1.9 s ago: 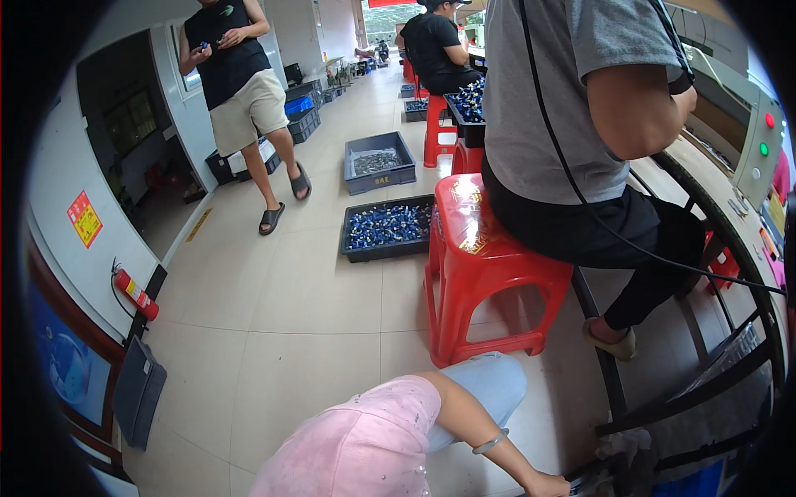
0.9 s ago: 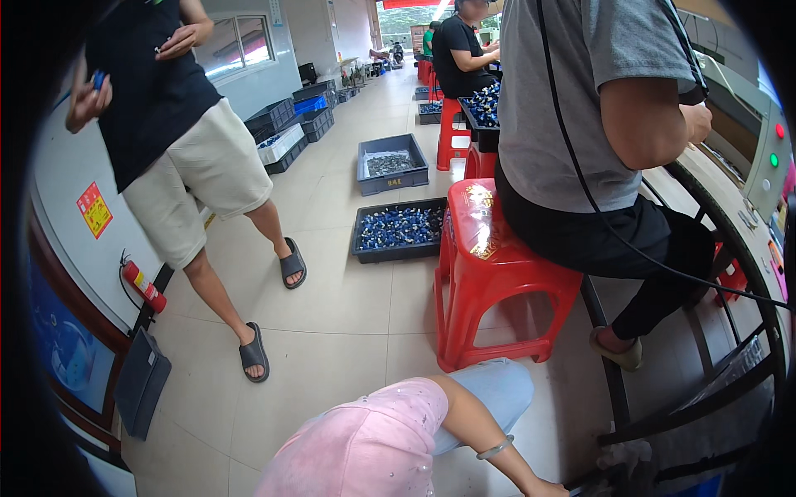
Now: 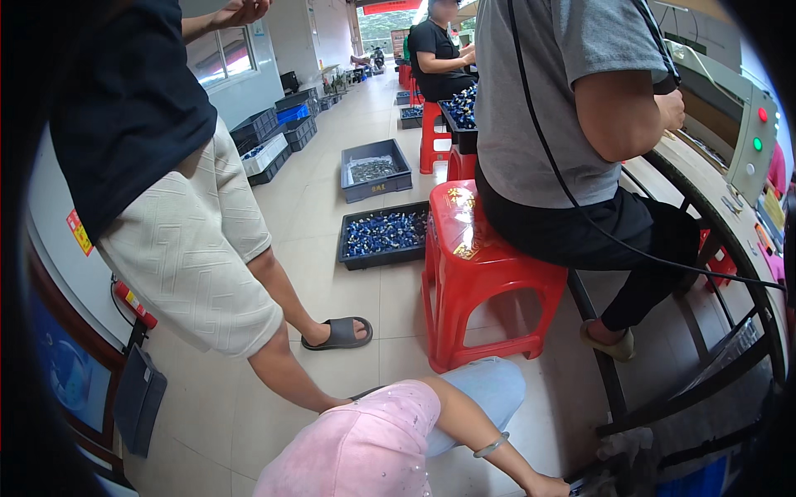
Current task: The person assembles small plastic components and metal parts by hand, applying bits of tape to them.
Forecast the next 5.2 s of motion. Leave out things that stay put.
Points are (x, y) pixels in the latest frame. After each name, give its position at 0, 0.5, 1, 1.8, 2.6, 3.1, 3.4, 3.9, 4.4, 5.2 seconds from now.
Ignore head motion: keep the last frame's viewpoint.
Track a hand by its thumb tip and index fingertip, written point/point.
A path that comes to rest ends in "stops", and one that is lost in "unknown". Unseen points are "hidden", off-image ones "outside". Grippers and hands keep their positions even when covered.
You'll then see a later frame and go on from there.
left hand: outside outside outside outside outside outside outside outside (561, 484)/(558, 478) (418, 91)/(393, 84)
right hand: outside outside outside outside outside outside outside outside (585, 487)/(582, 484) (595, 471)/(587, 481)

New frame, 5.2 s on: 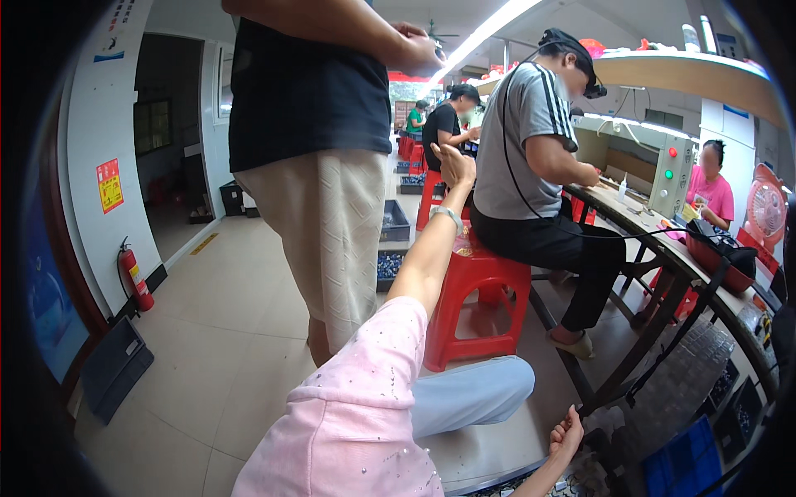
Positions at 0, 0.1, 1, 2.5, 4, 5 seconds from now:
left hand: (459, 155)/(447, 149) (459, 159)/(447, 152) (560, 366)/(556, 363) (563, 348)/(556, 348) (560, 343)/(554, 344) (555, 338)/(549, 338)
right hand: (576, 407)/(571, 417) (570, 405)/(564, 417) (579, 420)/(564, 430) stops

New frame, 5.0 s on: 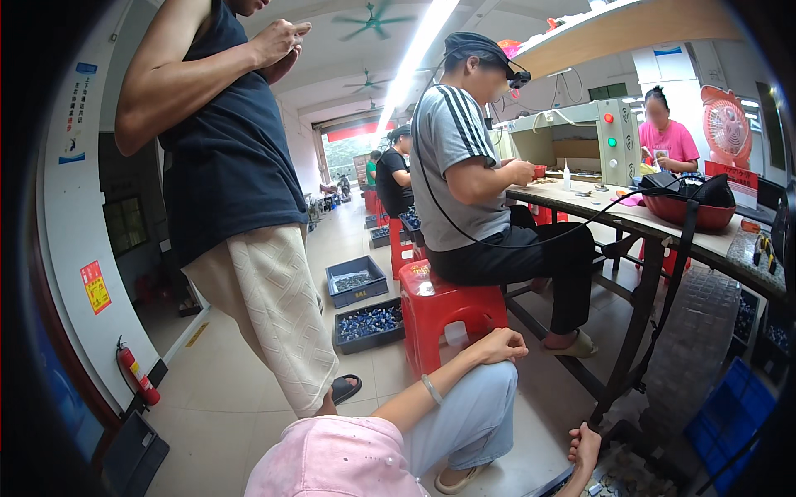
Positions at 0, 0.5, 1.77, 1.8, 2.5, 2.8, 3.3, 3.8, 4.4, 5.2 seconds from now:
right hand: (587, 422)/(574, 437) (587, 422)/(574, 436) (583, 420)/(571, 436) (581, 421)/(569, 438) (573, 417)/(566, 435) stops

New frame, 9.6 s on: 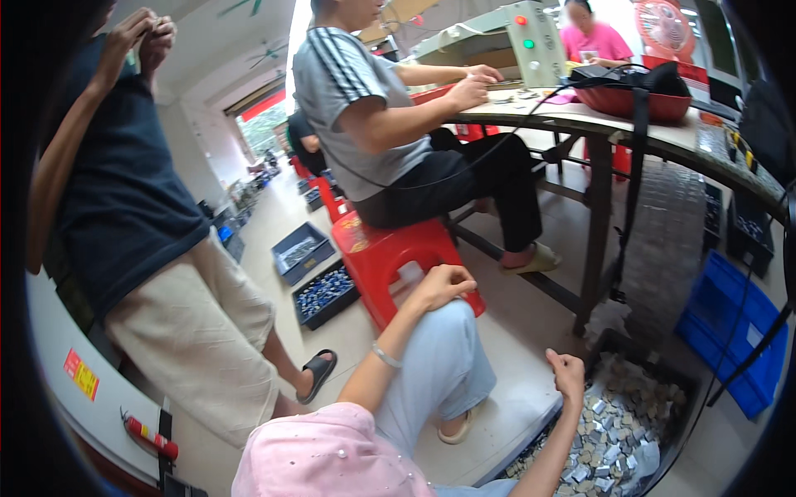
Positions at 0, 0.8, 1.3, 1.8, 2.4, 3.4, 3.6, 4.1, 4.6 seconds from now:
small grey plastic plate: hidden hidden (522, 244) (543, 274) (529, 287) hidden hidden hidden hidden
grey plate with brass fitting: hidden (504, 106) (504, 106) (504, 106) (504, 106) (509, 107) (509, 103) (513, 182) (536, 237)
left hand: (472, 286)/(471, 287) (557, 310)/(564, 310) (532, 244)/(550, 242) (546, 266)/(556, 261) (538, 272)/(548, 269) (531, 263)/(537, 263) (532, 256)/(540, 258) (508, 193)/(524, 182) (540, 236)/(547, 239)
right hand: (548, 354)/(549, 366) (575, 365)/(576, 373) (520, 219)/(526, 206) (505, 82)/(513, 83) (515, 109)/(520, 105) (526, 107)/(530, 102) (524, 104)/(529, 99) (530, 198)/(532, 187) (548, 249)/(553, 244)

